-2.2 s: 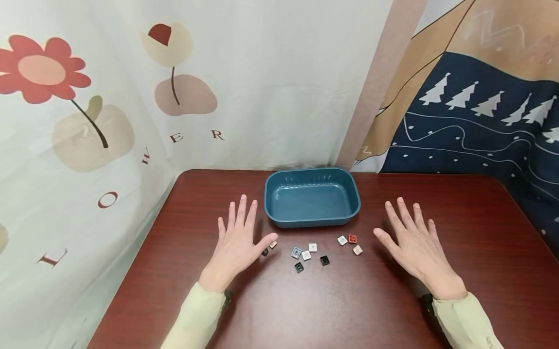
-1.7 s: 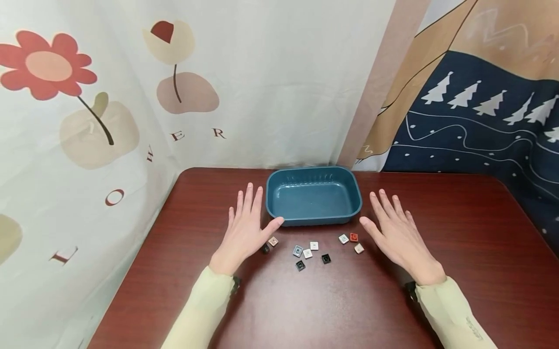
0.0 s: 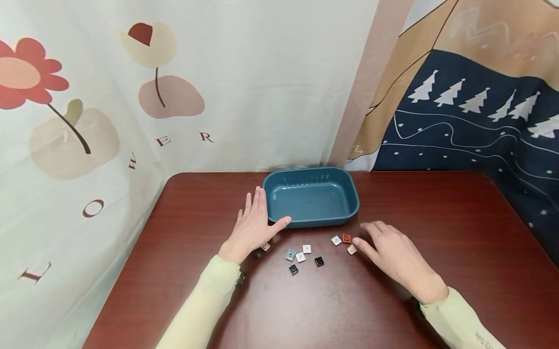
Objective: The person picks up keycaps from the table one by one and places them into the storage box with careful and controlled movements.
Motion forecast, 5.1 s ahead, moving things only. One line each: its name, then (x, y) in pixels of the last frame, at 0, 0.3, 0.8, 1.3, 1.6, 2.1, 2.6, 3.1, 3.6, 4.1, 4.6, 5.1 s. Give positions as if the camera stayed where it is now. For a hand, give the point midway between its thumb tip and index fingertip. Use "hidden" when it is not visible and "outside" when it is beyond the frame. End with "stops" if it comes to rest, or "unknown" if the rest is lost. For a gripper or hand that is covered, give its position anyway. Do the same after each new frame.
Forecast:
beige keycap: (352, 249) (350, 249) (349, 250) (354, 244) (355, 232) (345, 209) (330, 201) (324, 196) (309, 215) stops
right hand: (350, 235) (343, 250) (339, 254) (346, 247) (346, 233) (337, 211) (322, 201) (313, 198) (317, 194) (339, 216) (340, 240) (336, 243)

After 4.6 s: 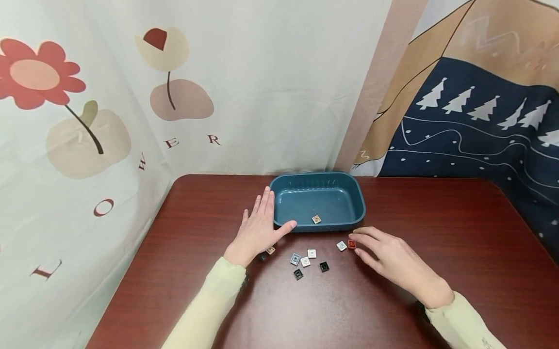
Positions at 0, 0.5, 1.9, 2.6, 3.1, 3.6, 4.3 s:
red keycap: (352, 244) (351, 245) (353, 245) (351, 221) (346, 209) (334, 203) (327, 205)
right hand: (346, 245) (341, 248) (343, 247) (342, 224) (337, 210) (323, 205) (318, 208)

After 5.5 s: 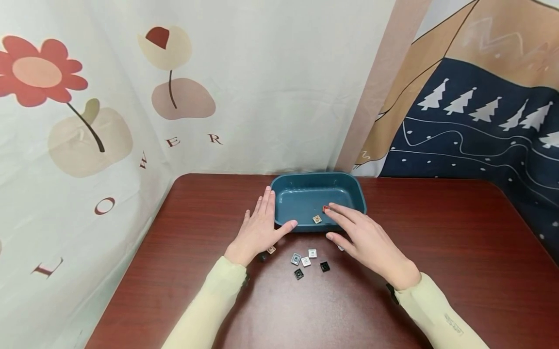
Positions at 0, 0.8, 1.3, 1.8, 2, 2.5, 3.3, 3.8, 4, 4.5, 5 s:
pale blue-white keycap: (341, 248) hidden hidden hidden hidden hidden (346, 236) (347, 222) (345, 217) (338, 208) (333, 205)
right hand: (320, 226) (322, 254) (325, 253) (331, 253) (334, 254) (339, 254) (340, 242) (339, 225) (336, 219) (327, 209) (323, 205)

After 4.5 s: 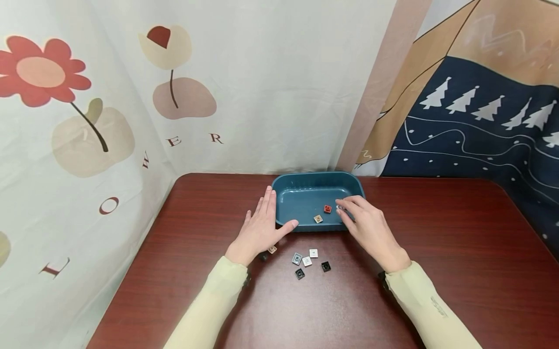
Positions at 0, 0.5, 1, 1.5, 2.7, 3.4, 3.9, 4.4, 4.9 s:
right hand: (328, 208) (325, 204) (325, 204) (325, 207) (315, 241) (309, 261) (313, 268) (315, 270) (318, 270)

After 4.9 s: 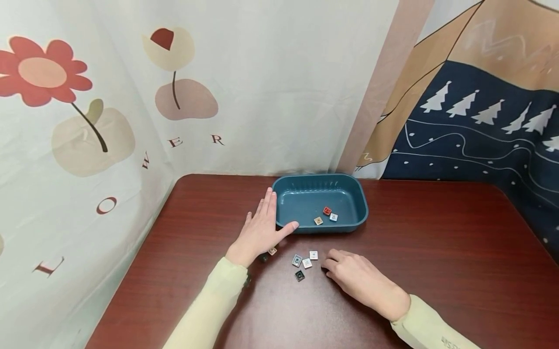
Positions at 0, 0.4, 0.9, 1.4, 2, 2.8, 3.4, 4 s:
black keycap: (326, 269) (328, 264) (336, 248) (340, 234) (346, 219) (342, 211) (327, 208) (326, 209)
right hand: (318, 272) (320, 267) (326, 251) (330, 237) (337, 221) (332, 212) (317, 209) (315, 211)

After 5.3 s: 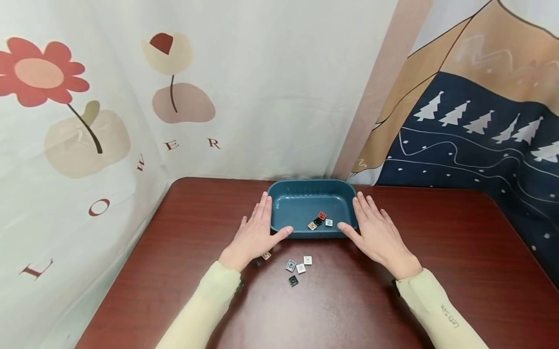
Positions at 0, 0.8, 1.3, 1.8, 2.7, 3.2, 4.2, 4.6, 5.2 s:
black keycap: (258, 262) (258, 262) (258, 262) (256, 261) (252, 261) (257, 238) (289, 211) (292, 208) (294, 213)
left hand: (273, 212) (256, 207) (245, 241) (251, 266) (244, 262) (252, 240) (284, 211) (287, 209) (288, 214)

